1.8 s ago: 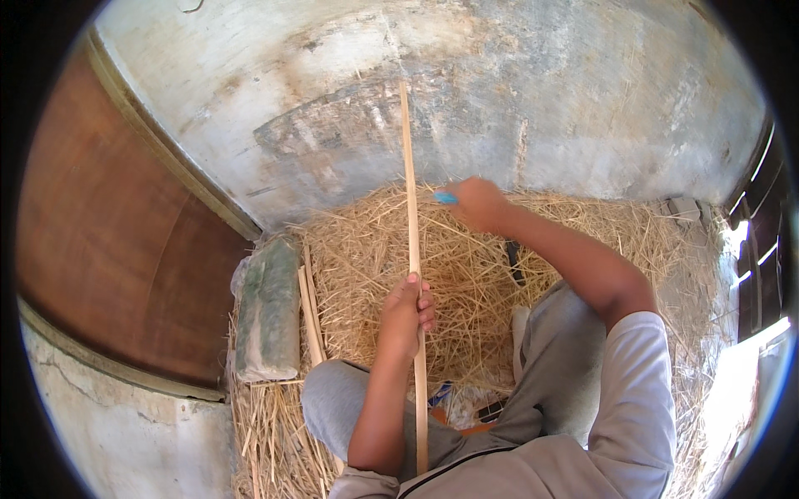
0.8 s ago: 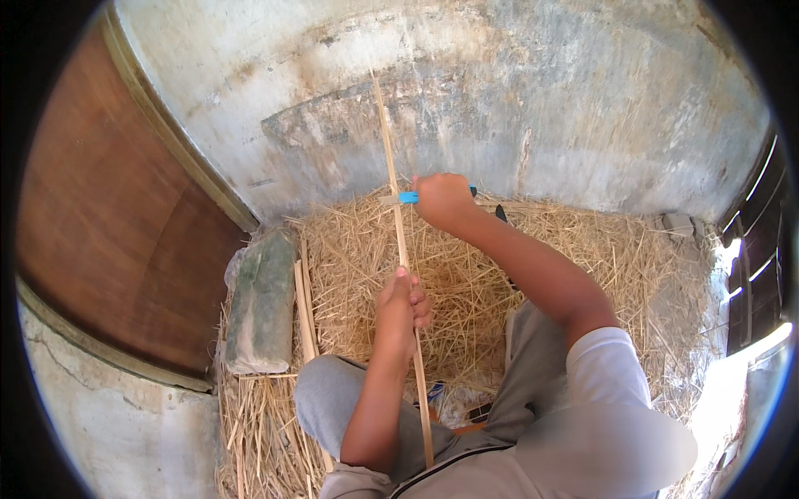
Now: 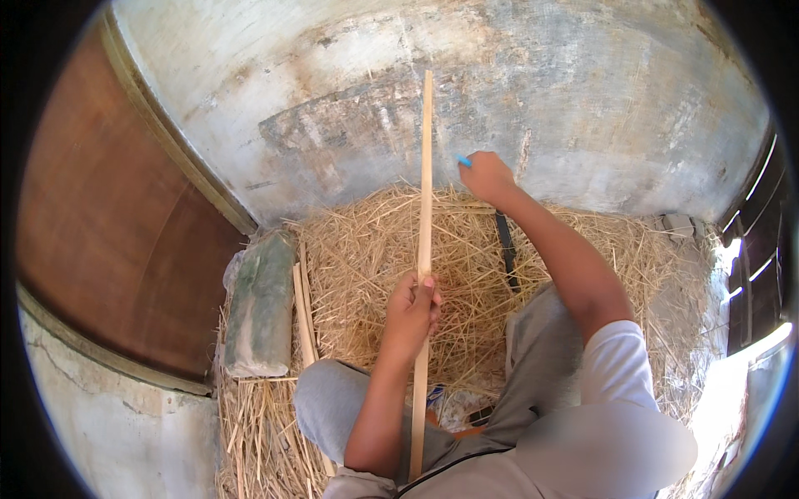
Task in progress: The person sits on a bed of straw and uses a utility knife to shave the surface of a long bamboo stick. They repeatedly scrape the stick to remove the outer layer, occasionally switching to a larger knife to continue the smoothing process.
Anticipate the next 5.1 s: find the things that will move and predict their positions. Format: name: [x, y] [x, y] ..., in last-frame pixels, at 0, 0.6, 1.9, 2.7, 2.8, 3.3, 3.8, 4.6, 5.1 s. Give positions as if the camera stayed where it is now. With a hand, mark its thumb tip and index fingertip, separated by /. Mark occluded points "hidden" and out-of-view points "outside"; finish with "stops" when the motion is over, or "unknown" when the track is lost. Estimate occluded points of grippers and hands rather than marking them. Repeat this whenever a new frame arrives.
long bamboo strip: [424, 267] [401, 277] [411, 286] [447, 292] [439, 291] [457, 318] [449, 287] [426, 283] [405, 246]
blue utility knife: [478, 170] [428, 237] [436, 223] [487, 193] [474, 205] [564, 181] [506, 173] [463, 171] [415, 165]
left hand: [430, 278]/[438, 283] [404, 286]/[411, 296] [411, 301]/[404, 295] [451, 313]/[441, 312] [445, 309]/[434, 309] [457, 338]/[446, 338] [446, 297]/[442, 300] [427, 302]/[446, 316] [403, 257]/[430, 273]
right hand: [466, 167]/[472, 176] [428, 243]/[431, 244] [434, 239]/[437, 240] [486, 199]/[488, 201] [476, 207]/[481, 210] [560, 180]/[561, 183] [478, 157]/[483, 172] [435, 153]/[428, 165] [389, 146]/[381, 166]

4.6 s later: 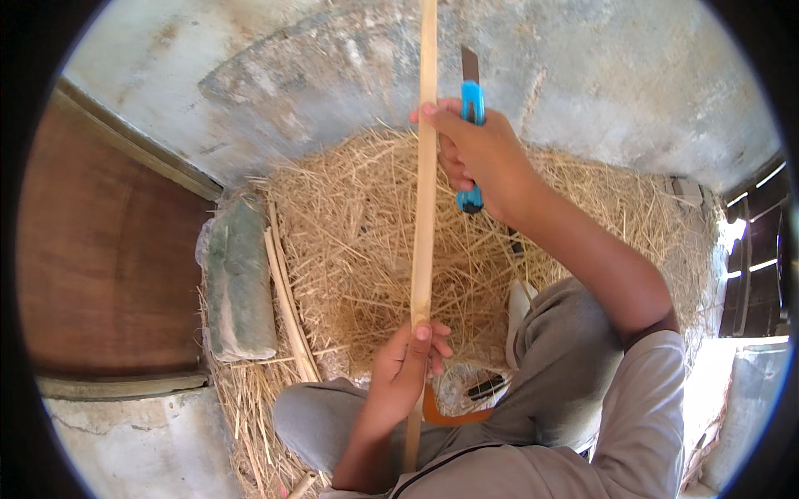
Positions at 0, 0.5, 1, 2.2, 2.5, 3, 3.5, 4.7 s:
long bamboo strip: [421, 306] [388, 247] [419, 176] [324, 162] [328, 164] [333, 182] [309, 190] [316, 256]
blue utility knife: [472, 135] [397, 125] [426, 40] [337, 125] [341, 122] [349, 125] [303, 89] [354, 226]
left hand: [422, 322]/[446, 330] [387, 263]/[424, 275] [282, 307]/[280, 304] [331, 396]/[337, 399] [335, 402]/[340, 405] [341, 416]/[343, 418] [253, 408]/[238, 403] [324, 264]/[330, 269]
right hand: [430, 108]/[417, 123] [355, 100]/[346, 128] [358, 33]/[376, 77] [309, 122]/[324, 150] [312, 121]/[327, 146] [316, 125]/[332, 154] [247, 100]/[273, 137] [326, 213]/[351, 219]

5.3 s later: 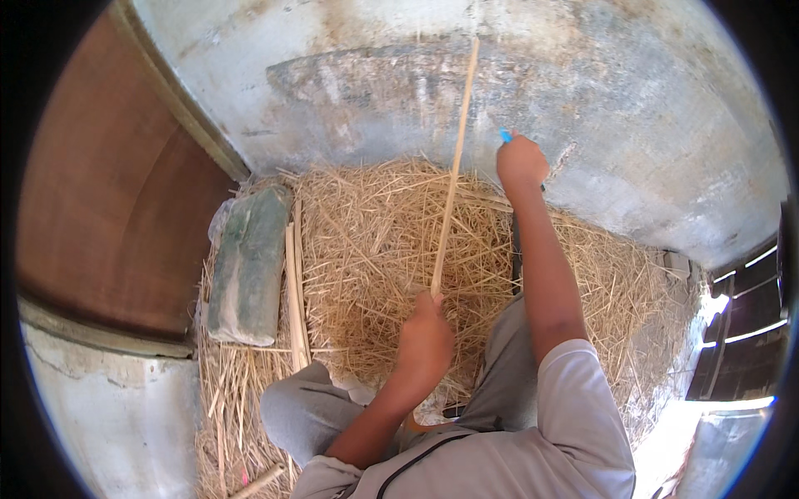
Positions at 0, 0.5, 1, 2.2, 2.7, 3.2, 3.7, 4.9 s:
long bamboo strip: [436, 287] [308, 238] [313, 254] [388, 257] [407, 257] [404, 265] [405, 271] [381, 287]
blue utility knife: [518, 153] [417, 258] [441, 212] [420, 230] [442, 150] [452, 209] [458, 148] [431, 107]
left hand: [435, 302]/[432, 304] [314, 247]/[330, 240] [358, 269]/[354, 270] [384, 264]/[400, 281] [405, 271]/[420, 292] [398, 283]/[417, 305] [400, 289]/[418, 313] [367, 305]/[391, 330]
right hand: [506, 143]/[508, 157] [383, 266]/[383, 260] [411, 219]/[412, 226] [414, 223]/[416, 219] [438, 146]/[444, 148] [442, 201]/[442, 192] [444, 151]/[450, 149] [415, 117]/[419, 116]

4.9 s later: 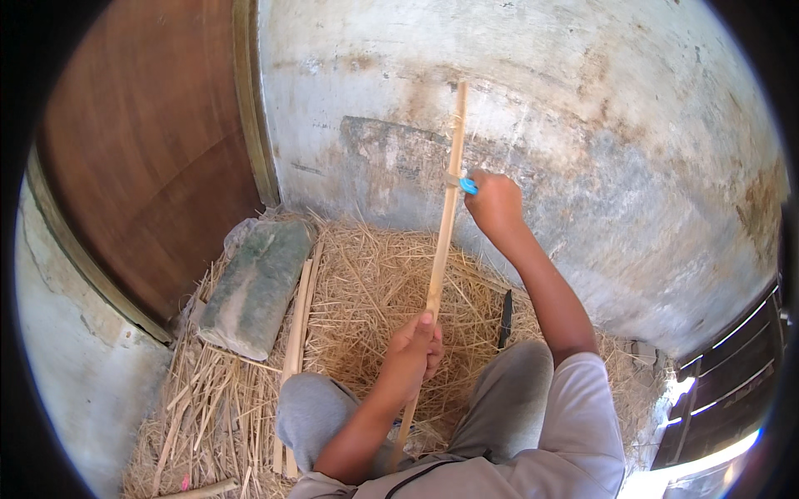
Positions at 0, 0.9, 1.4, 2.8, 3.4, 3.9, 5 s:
long bamboo strip: [433, 299] [428, 292] [430, 296] [469, 323] [448, 297] [475, 310] [479, 315]
blue utility knife: [479, 191] [486, 116] [472, 238] hidden [484, 258] [531, 167] [545, 152]
left hand: [421, 311]/[431, 335] [438, 314]/[447, 336] [425, 309]/[431, 330] [459, 333]/[455, 351] [437, 309]/[440, 339] [463, 318]/[463, 348] [475, 326]/[470, 357]
right hand: [468, 195]/[470, 195] [507, 116]/[507, 118] [462, 230]/[463, 223] [525, 139]/[526, 142] [470, 241]/[478, 247] [521, 166]/[522, 170] [540, 154]/[539, 156]

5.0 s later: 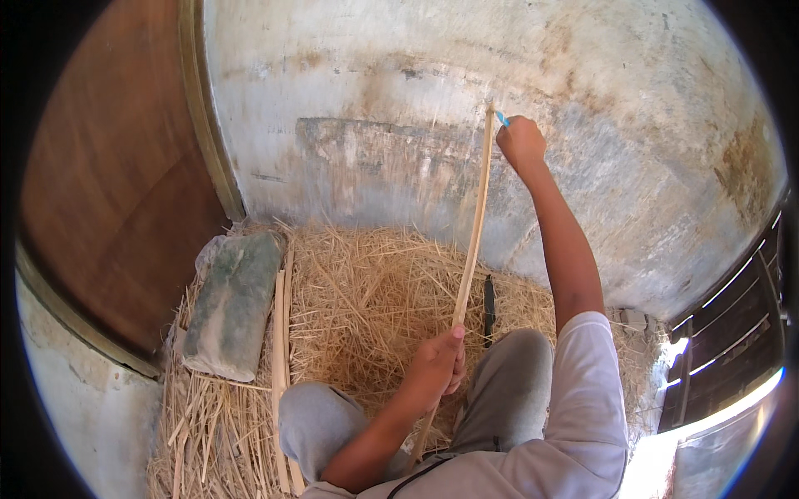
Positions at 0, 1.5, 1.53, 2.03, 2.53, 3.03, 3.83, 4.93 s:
long bamboo strip: [459, 313] [448, 328] [440, 323] [407, 308] [402, 300] [398, 291] [456, 326] [437, 321]
blue utility knife: [512, 131] [485, 126] [479, 133] [442, 286] [435, 251] [430, 211] [471, 109] [469, 237]
left hand: [457, 325]/[457, 357] [444, 337]/[447, 364] [442, 336]/[445, 364] [412, 326]/[415, 341] [409, 319]/[412, 338] [403, 316]/[406, 337] [449, 345]/[443, 357] [447, 335]/[437, 354]
right hand: [506, 134]/[505, 136] [480, 130]/[486, 133] [471, 136]/[477, 140] [431, 279]/[434, 271] [425, 233]/[430, 235] [414, 203]/[421, 208] [455, 113]/[462, 116] [463, 239]/[463, 242]

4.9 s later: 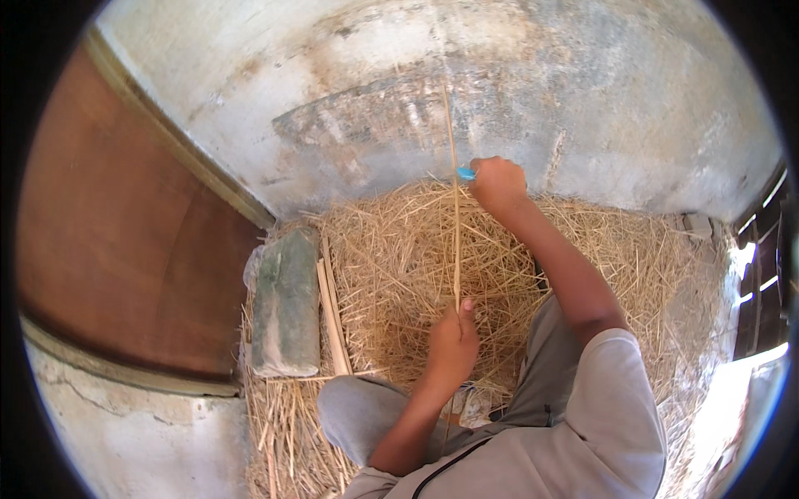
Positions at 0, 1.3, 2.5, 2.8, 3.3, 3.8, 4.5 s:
long bamboo strip: [457, 287] [448, 301] [387, 298] [388, 293] [410, 282] [440, 301] [479, 350]
blue utility knife: [482, 177] [472, 197] [416, 259] [418, 260] [454, 209] [489, 176] [557, 155]
left hand: [468, 303]/[467, 322] [459, 319]/[456, 335] [420, 307]/[403, 323] [422, 307]/[411, 319] [433, 302]/[428, 314] [451, 320]/[443, 336] [481, 368]/[467, 378]
right hand: [475, 182]/[477, 185] [458, 192]/[454, 159] [486, 159]/[422, 200] [474, 162]/[412, 212] [444, 197]/[444, 215] [471, 167]/[484, 172] [547, 142]/[548, 141]

